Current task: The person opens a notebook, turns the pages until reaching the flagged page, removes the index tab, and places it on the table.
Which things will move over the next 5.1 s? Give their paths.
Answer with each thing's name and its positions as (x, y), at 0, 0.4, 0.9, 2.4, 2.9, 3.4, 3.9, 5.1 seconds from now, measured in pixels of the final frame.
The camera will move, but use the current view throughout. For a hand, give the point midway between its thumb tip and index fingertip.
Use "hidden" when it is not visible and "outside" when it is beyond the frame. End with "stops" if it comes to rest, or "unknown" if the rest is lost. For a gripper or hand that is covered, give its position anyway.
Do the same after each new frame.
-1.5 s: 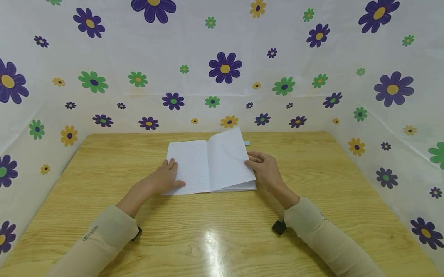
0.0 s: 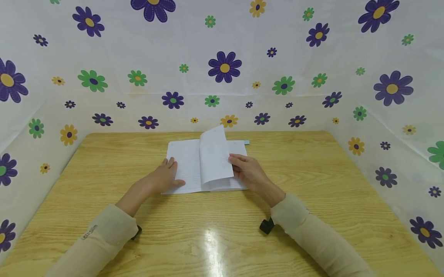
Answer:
right hand: (229, 156) (226, 157) (222, 159) (203, 165) (204, 164) (229, 158) (242, 163) (239, 168)

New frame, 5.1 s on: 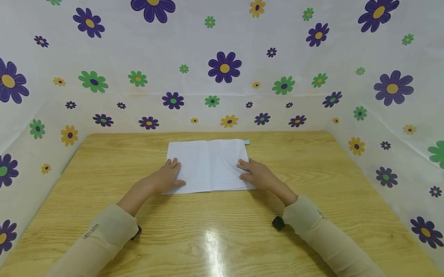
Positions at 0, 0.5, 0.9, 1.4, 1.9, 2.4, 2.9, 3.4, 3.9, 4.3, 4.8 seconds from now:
right hand: (239, 168) (239, 166) (240, 162) (245, 163) (246, 161) (243, 158) (237, 158) (231, 157) (230, 153) (226, 151) (216, 155)

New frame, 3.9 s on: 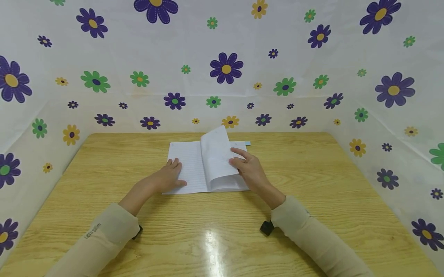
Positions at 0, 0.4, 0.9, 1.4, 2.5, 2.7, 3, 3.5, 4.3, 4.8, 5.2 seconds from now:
right hand: (231, 154) (227, 151) (217, 156) (207, 163) (206, 170) (214, 166) (234, 159) (243, 165) (241, 170) (240, 169) (243, 164)

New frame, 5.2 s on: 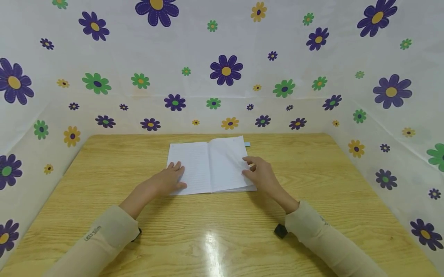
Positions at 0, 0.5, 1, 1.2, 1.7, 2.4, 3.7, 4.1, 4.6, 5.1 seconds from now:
right hand: (243, 165) (247, 161) (244, 162) (244, 160) (240, 158) (231, 156) (214, 155) (208, 162) (203, 167) (208, 165)

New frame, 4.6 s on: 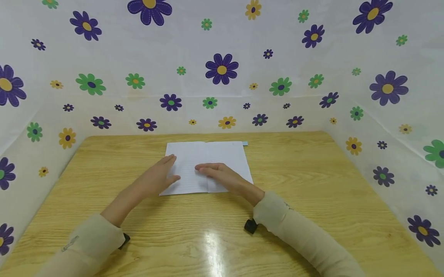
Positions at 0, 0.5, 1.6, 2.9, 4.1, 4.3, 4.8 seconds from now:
right hand: (200, 167) (205, 165) (240, 169) (244, 164) (235, 159) (233, 159) (226, 158)

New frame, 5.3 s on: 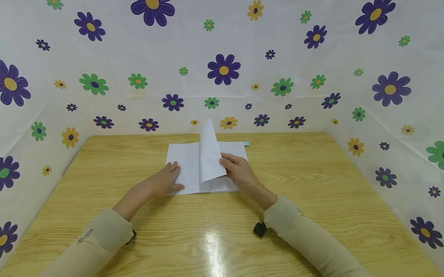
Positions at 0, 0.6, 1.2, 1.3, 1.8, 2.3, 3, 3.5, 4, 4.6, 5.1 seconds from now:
left hand: (184, 175) (179, 168) (169, 154) (175, 159) (185, 173) stops
right hand: (220, 156) (215, 155) (204, 165) (204, 167) (203, 172) (229, 159) (241, 168) unknown

